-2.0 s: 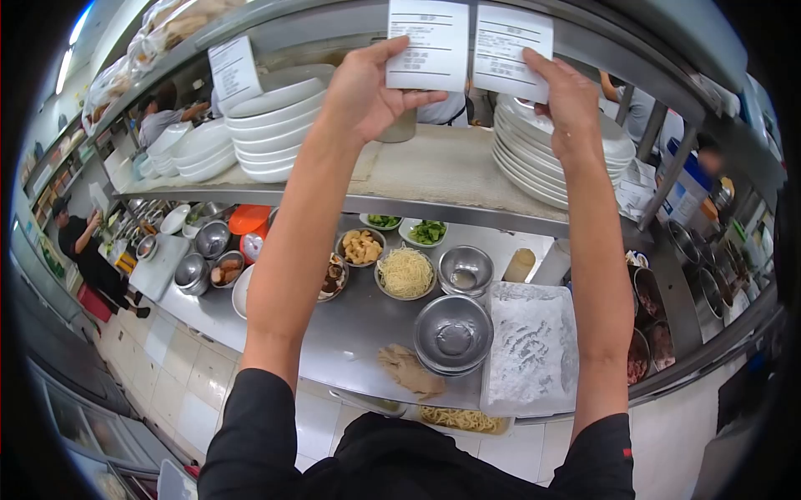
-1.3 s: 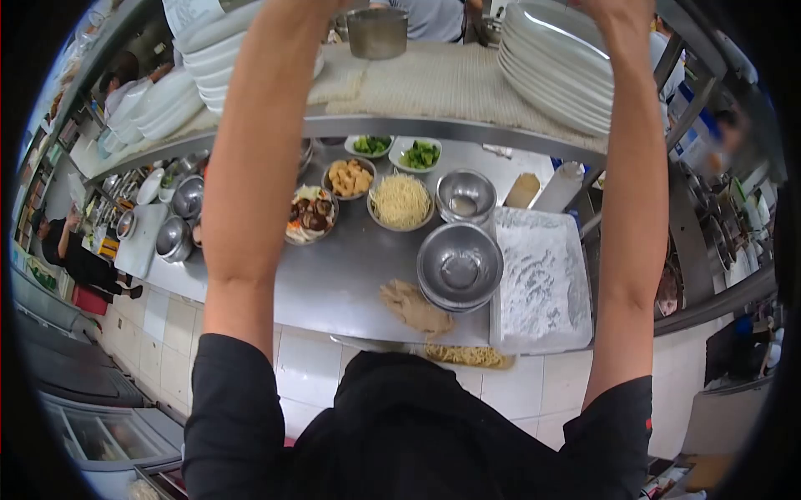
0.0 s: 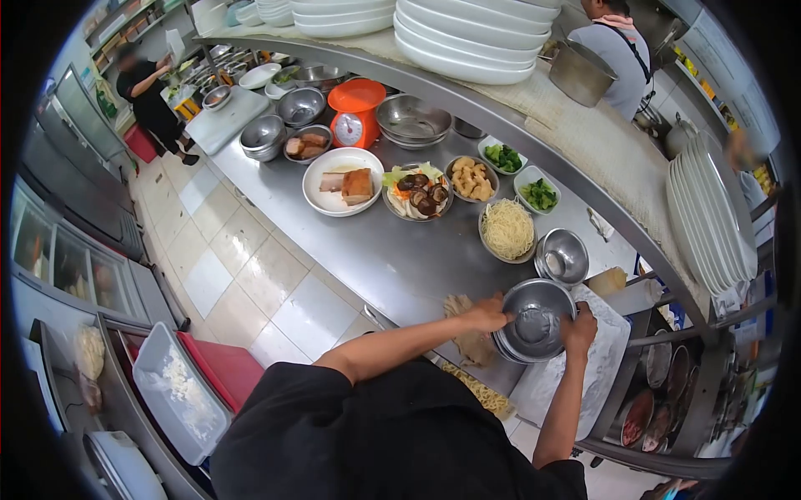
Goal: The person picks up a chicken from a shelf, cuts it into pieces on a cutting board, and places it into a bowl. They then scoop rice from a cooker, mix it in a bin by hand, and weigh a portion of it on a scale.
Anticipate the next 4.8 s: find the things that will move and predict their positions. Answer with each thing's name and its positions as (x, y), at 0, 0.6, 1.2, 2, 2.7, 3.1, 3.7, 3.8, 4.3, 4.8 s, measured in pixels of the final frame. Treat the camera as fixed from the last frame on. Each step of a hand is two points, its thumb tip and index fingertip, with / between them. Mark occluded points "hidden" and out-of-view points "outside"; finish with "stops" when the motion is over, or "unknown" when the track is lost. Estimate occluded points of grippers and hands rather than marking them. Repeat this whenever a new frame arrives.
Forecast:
large steel mixing bowl: (537, 319) (540, 311) (423, 300) (424, 309) (434, 316) (433, 318) (433, 314) (434, 313) (427, 304) (483, 297)
left hand: (513, 309)/(501, 296) (498, 276)/(505, 285) (392, 292)/(401, 283) (397, 307)/(396, 307) (407, 318)/(408, 314) (406, 318)/(407, 316) (410, 320)/(407, 316) (410, 319)/(407, 316) (402, 313)/(403, 311) (457, 304)/(457, 306)
right hand: (566, 313)/(574, 307) (573, 313)/(573, 303) (450, 303)/(465, 297) (473, 343)/(481, 337) (485, 355)/(494, 343) (483, 354)/(493, 342) (482, 355)/(492, 342) (482, 356)/(493, 342) (482, 356)/(491, 344) (501, 361)/(504, 356)

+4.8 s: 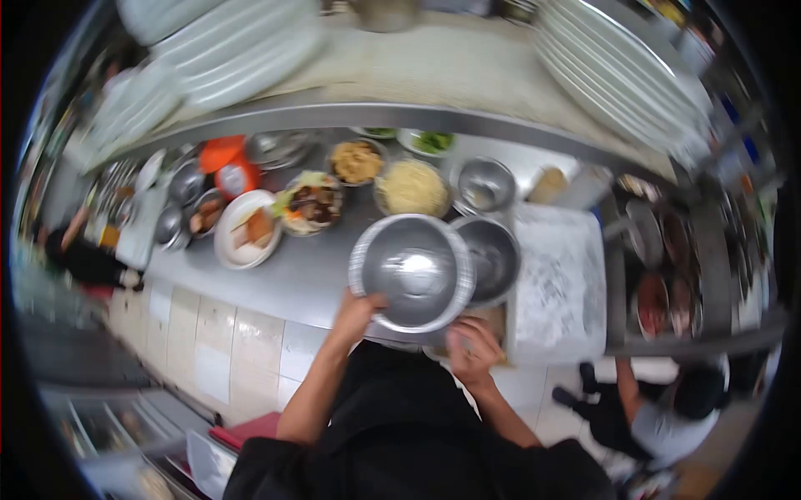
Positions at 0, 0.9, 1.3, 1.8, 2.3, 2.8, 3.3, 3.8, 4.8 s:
large steel mixing bowl: (411, 272) (470, 253) stops
left hand: (382, 294)/(387, 295) (222, 304)/(236, 290) (142, 259)/(156, 246) (114, 242)/(121, 232) (107, 237)/(114, 231) (115, 235)/(122, 229) (120, 243)/(128, 239) (126, 244)/(132, 240) unknown
right hand: (453, 330)/(454, 323) (507, 252)/(534, 252) (180, 228)/(179, 198) unknown

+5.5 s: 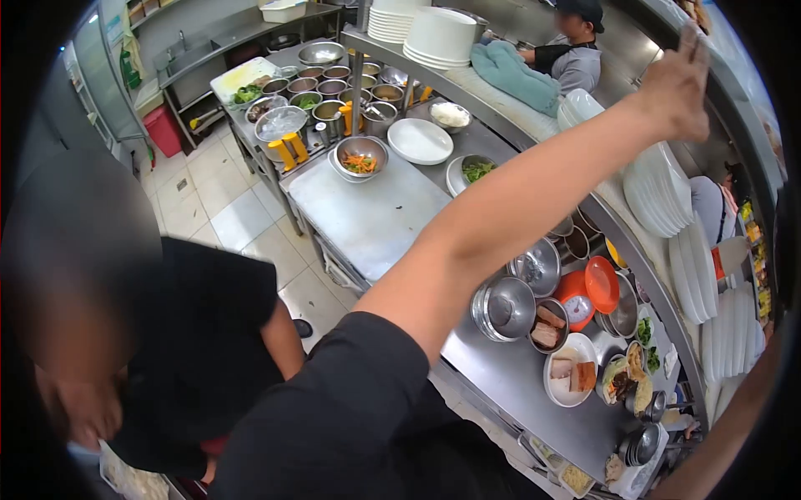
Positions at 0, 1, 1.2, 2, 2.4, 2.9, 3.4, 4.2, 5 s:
roast chicken: hidden (434, 222) (409, 226) (377, 198) (371, 202) (387, 217) stops
steel cleaver: hidden (323, 116) (323, 116) (313, 96) (299, 125) (288, 207) (393, 187) (391, 205) (392, 197)
left hand: (691, 114)/(681, 37) (334, 176)/(335, 171) (323, 119)/(324, 110) (307, 82)/(310, 77) (255, 105)/(261, 98) (253, 221)/(253, 223) (358, 184)/(341, 210) (353, 206)/(336, 219) (360, 198)/(341, 215)

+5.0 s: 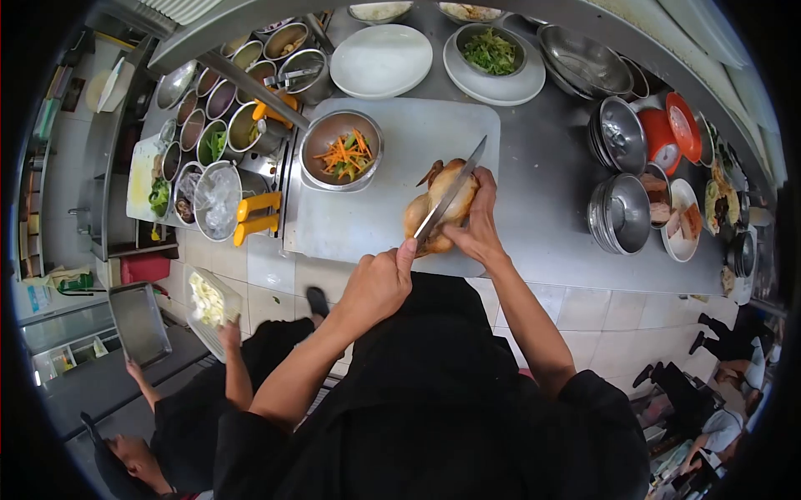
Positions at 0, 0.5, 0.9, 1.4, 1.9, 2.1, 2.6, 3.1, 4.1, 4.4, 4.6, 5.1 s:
roast chicken: (442, 206) (440, 210) (416, 217) stops
roast chicken half: hidden hidden hidden hidden hidden hidden hidden hidden (462, 217) (499, 222) (728, 336) hidden
steel cleaver: (444, 200) (445, 211) (434, 236) (429, 232) (435, 223) (430, 228) (428, 217) (429, 213) (427, 229) (415, 247) (414, 250) (414, 242)
left hand: (410, 239)/(400, 265) (419, 259)/(406, 275) (420, 263)/(410, 279) (412, 259)/(405, 275) (417, 257)/(407, 273) (416, 256)/(408, 274) (413, 249)/(411, 266) (419, 243)/(412, 266) (399, 278)/(393, 295) (390, 295)/(386, 297) (382, 292)/(381, 285) (385, 289)/(381, 275)
right hand: (445, 218)/(477, 167) (438, 231)/(484, 163) (437, 176)/(428, 116) (395, 212)/(389, 186) (376, 153)/(355, 109) (373, 158)/(348, 107) (383, 149)/(363, 114) (356, 137)/(333, 87) (475, 199)/(494, 164) (507, 209)/(524, 175) unknown

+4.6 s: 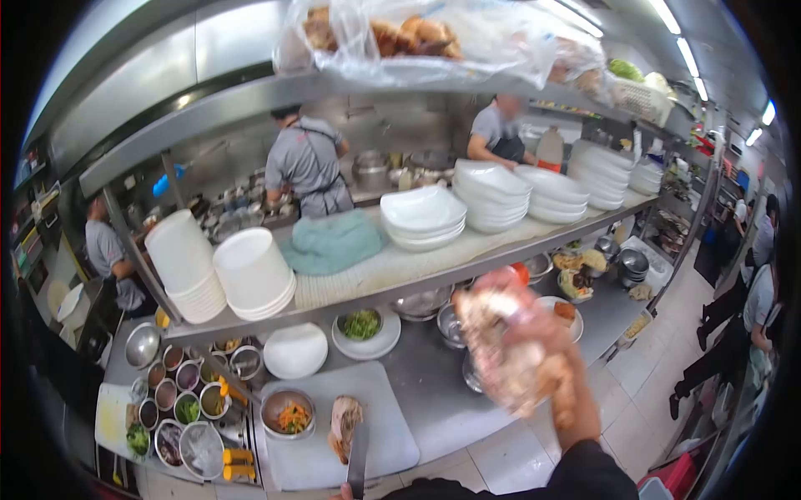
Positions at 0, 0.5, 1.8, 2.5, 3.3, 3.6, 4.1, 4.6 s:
roast chicken: (345, 426) (345, 426) (345, 426) (345, 435) (443, 426) (489, 427) (517, 401) (528, 354)
roast chicken half: (511, 344) (486, 16) hidden hidden hidden hidden hidden hidden
steel cleaver: (358, 457) (357, 450) (327, 473) (219, 432) hidden hidden hidden hidden
small steel bowl: (451, 322) (451, 322) (451, 322) (451, 322) (451, 322) (465, 319) stops
left hand: (349, 491)/(349, 492) (351, 490)/(346, 485) outside (208, 429)/(204, 440) (380, 374)/(366, 386) (453, 331)/(442, 346) (449, 324)/(443, 336) (449, 321)/(451, 326)
right hand: (503, 334)/(481, 279) (491, 11)/(474, 22) (510, 154)/(515, 117) (363, 421)/(346, 413) (453, 439)/(468, 425) (489, 434)/(508, 426) (517, 411)/(533, 401) (526, 366)/(542, 358)

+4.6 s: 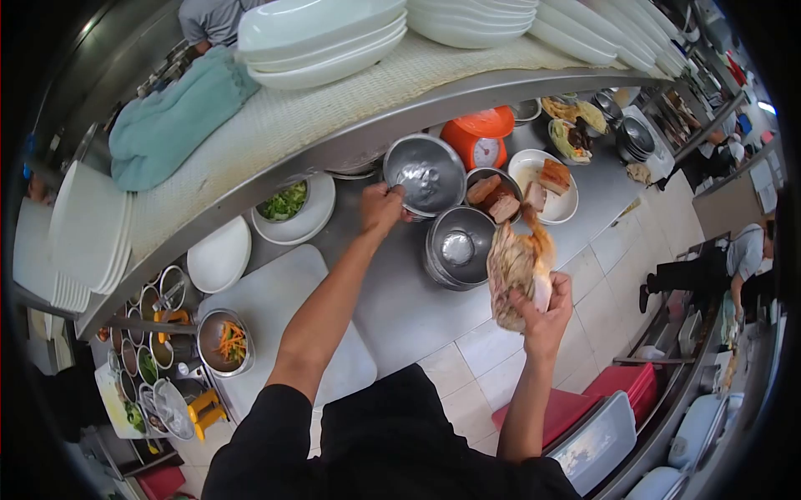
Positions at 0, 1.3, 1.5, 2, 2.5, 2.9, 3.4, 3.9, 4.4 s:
roast chicken: (521, 269) (91, 375) (95, 362) (99, 346) hidden hidden hidden hidden hidden
small steel bowl: (424, 175) (86, 375) (92, 362) (94, 344) (94, 344) hidden hidden hidden hidden
left hand: (401, 186)/(404, 192) (95, 387)/(96, 388) (97, 368)/(98, 368) (101, 355)/(108, 356) (58, 389)/(61, 387) (290, 480)/(278, 455) (514, 368)/(504, 367) (599, 153)/(593, 149) (532, 87)/(527, 86)
right hand: (516, 288)/(540, 277) (247, 319)/(251, 314) (287, 348)/(303, 341) (351, 379)/(371, 376) (490, 387)/(498, 388) (525, 402)/(532, 402) (578, 291)/(582, 288) (635, 261)/(636, 261) (608, 101)/(605, 98)

